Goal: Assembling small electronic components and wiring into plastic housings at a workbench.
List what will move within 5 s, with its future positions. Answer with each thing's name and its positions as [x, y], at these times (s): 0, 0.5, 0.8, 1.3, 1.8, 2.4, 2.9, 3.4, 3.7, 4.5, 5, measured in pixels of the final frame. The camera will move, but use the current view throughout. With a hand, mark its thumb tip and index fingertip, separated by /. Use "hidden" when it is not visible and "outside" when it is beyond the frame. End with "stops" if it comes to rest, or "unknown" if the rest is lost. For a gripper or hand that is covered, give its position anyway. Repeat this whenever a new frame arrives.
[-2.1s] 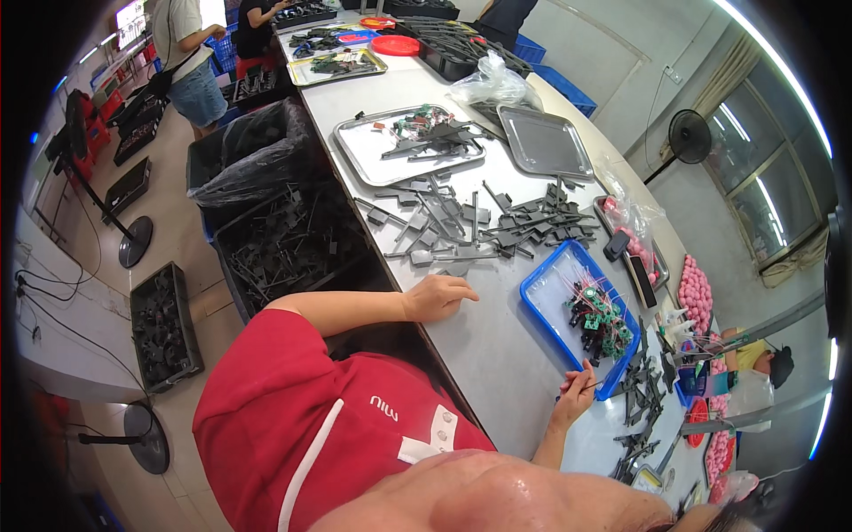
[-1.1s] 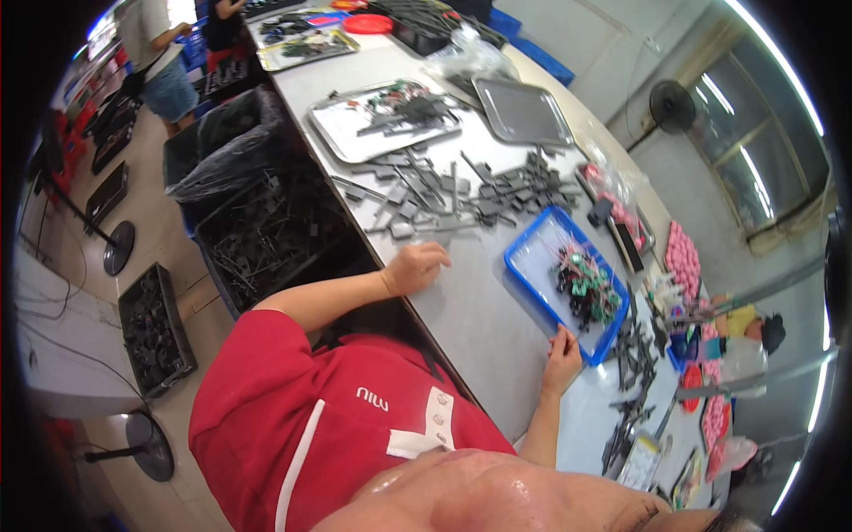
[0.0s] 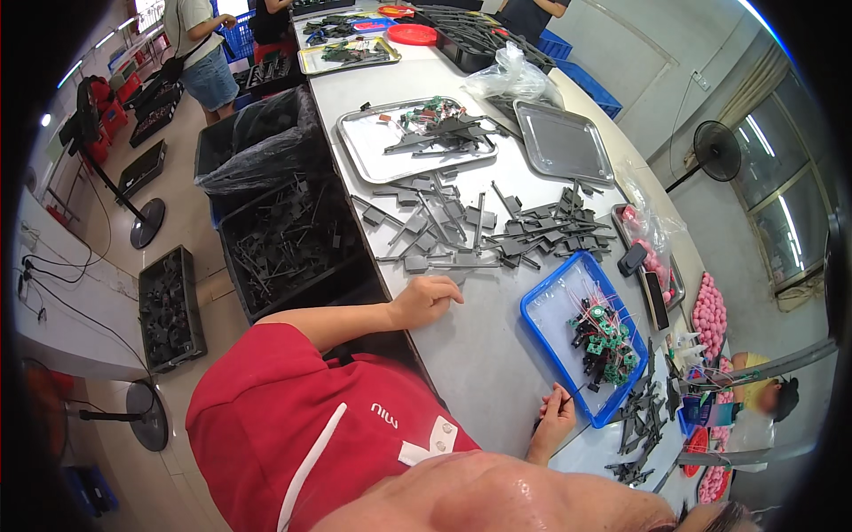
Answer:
thin metal tool with blue handle: [550, 410] [550, 408] [551, 407] [565, 395] [619, 359] hidden hidden [649, 308] [646, 318] [617, 320] [643, 317]
long dark gray plastic housing: hidden hidden hidden [472, 216] [487, 174] [495, 288] [529, 317] [519, 325] stops
left hand: [444, 299]/[458, 301] [447, 297]/[461, 298] [450, 202]/[457, 197] [493, 218]/[478, 209] [498, 171]/[494, 168] [521, 267]/[523, 266] [545, 292]/[550, 298] [542, 309]/[547, 313] [542, 314]/[547, 317] stops

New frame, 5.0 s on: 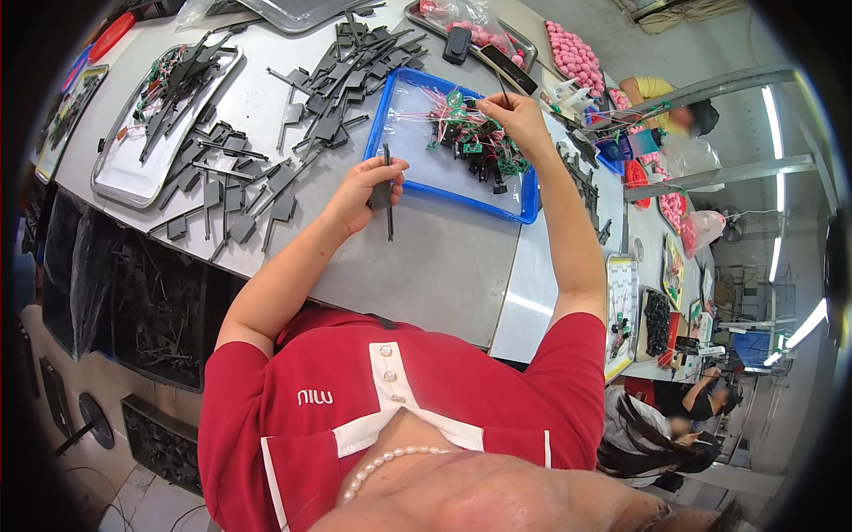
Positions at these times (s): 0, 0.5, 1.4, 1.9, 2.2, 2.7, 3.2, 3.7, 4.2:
thin metal tool with blue handle: [506, 97] [493, 119] [470, 201] [418, 254] [481, 189] [464, 183] [495, 203] [544, 213] [528, 209]
long dark gray plastic housing: [382, 194] [383, 197] [370, 206] [374, 216] [392, 225] [401, 212] [414, 179] [465, 241] [450, 243]
wired green circuit board assembly: [461, 109] [464, 119] [424, 215] [411, 264] [430, 259] [429, 260] [437, 260] [458, 266] [449, 266]
left hand: [397, 167]/[404, 165] [402, 169]/[407, 168] [383, 173]/[390, 171] [397, 196]/[400, 197] [418, 220]/[421, 218] [418, 219]/[418, 215] [436, 160]/[441, 158] [493, 207]/[498, 220] [481, 212]/[487, 230]
right hand: [479, 104]/[482, 106] [482, 120]/[488, 122] [446, 203]/[444, 206] [428, 275]/[421, 274] [446, 189]/[441, 174] [427, 193]/[428, 176] [458, 208]/[456, 198] [510, 207]/[509, 202] [496, 208]/[495, 203]

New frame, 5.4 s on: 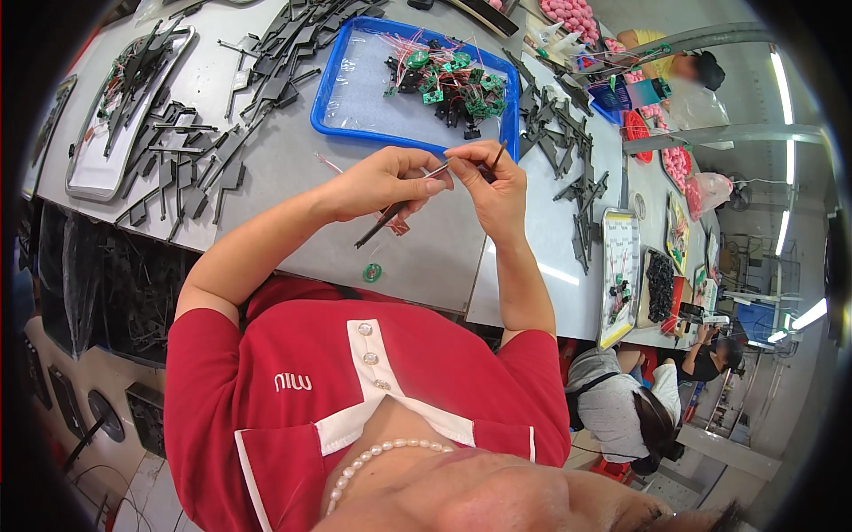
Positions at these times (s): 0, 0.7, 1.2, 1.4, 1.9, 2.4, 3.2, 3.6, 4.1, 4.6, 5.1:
thin metal tool with blue handle: [497, 158] [491, 167] [496, 158] [499, 162] [494, 159] [481, 159] [455, 159] [447, 158] [444, 155] [468, 151] [485, 179]
long dark gray plastic housing: [397, 206] [396, 206] [398, 207] [399, 206] [402, 199] [406, 200] [400, 189] [397, 179] [398, 172] [395, 200] [396, 166]
wired green circuit board assembly: [398, 226] [399, 229] [397, 226] [394, 233] [397, 227] [395, 224] [393, 223] [391, 222] [387, 222] [389, 222] [381, 236]
left hand: [444, 182]/[446, 189] [439, 169]/[449, 189] [441, 172]/[451, 188] [441, 171]/[453, 193] [443, 173]/[449, 182] [441, 174]/[442, 189] [433, 161]/[444, 170] [430, 161]/[443, 163] [428, 167]/[436, 160] [424, 184]/[427, 167] [410, 176]/[416, 174]
right hand: [454, 160]/[452, 155] [454, 167]/[452, 160] [455, 165]/[453, 157] [456, 164]/[454, 159] [453, 160]/[456, 160] [461, 154]/[453, 159] [459, 167]/[450, 140] [463, 175]/[445, 141] [462, 173]/[439, 144] [444, 153]/[430, 154] [457, 159]/[450, 151]

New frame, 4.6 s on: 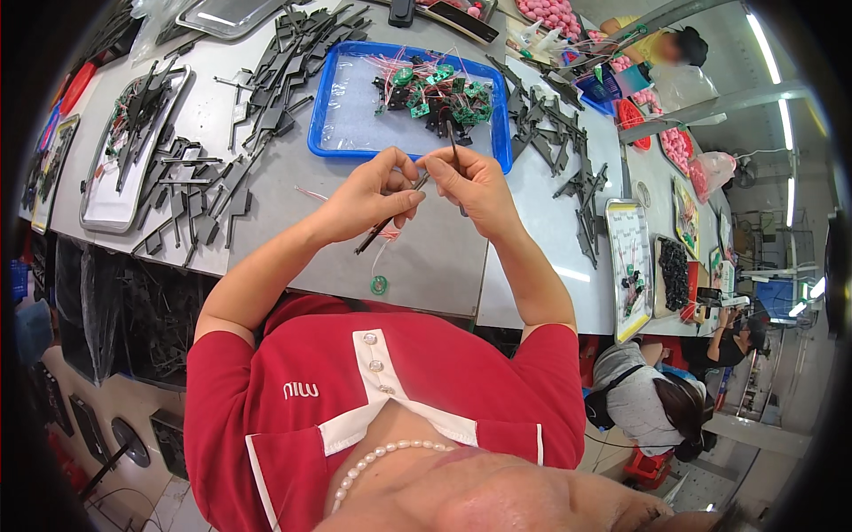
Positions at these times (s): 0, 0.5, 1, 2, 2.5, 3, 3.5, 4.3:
thin metal tool with blue handle: [455, 157] [476, 182] [446, 206] [432, 219] [426, 202] hidden hidden [386, 157]
long dark gray plastic housing: [393, 211] [390, 179] [393, 187] [388, 182] [385, 173] [385, 172] [388, 169] [342, 184]
wired green circuit board assembly: [389, 233] [382, 246] [380, 252] [378, 251] [380, 244] [378, 243] [380, 237] [370, 170]
left hand: [418, 193]/[420, 178] [403, 187]/[409, 184] [408, 193]/[406, 194] [401, 191]/[398, 190] [401, 182]/[402, 177] [399, 180]/[401, 175] [401, 177]/[398, 175] [336, 188]/[353, 179]
right hand: [432, 162]/[420, 165] [447, 166]/[439, 160] [446, 197]/[423, 190] [447, 203]/[422, 187] [438, 194]/[413, 176] [459, 182]/[427, 159] [456, 184]/[420, 158] [386, 160]/[367, 141]

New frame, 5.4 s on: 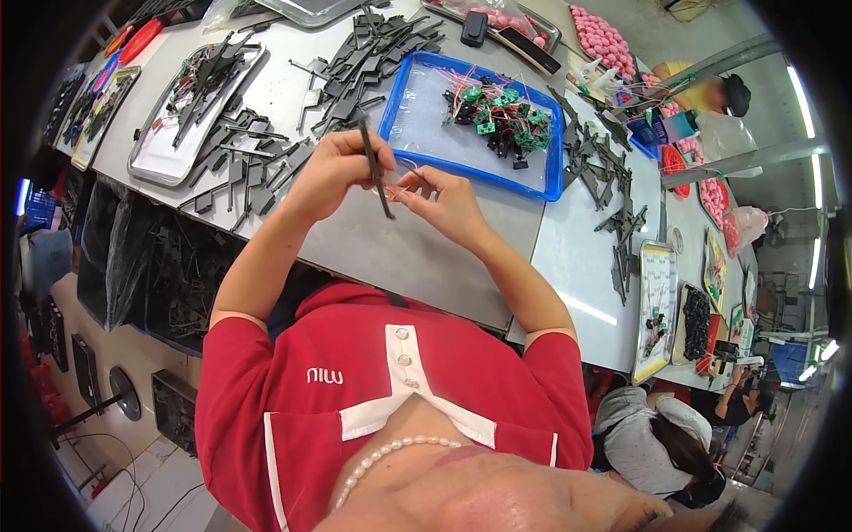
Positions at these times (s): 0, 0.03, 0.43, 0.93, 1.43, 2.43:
thin metal tool with blue handle: [421, 178] [424, 181] [512, 172] [501, 171] [517, 188] [507, 176]
long dark gray plastic housing: [374, 169] [371, 167] [351, 125] [397, 187] [420, 199] [423, 212]
wired green circuit board assembly: [393, 192] [392, 192] [441, 162] [430, 234] [446, 223] [420, 249]
left hand: [370, 164]/[381, 163] [370, 165]/[381, 162] [348, 137]/[345, 119] [394, 206]/[405, 179] [417, 207]/[438, 184] [439, 232]/[437, 229]
right hand: [401, 197]/[404, 175] [402, 196]/[402, 178] [493, 152]/[494, 139] [458, 170]/[455, 157] [471, 188]/[465, 174] [470, 180]/[464, 171]

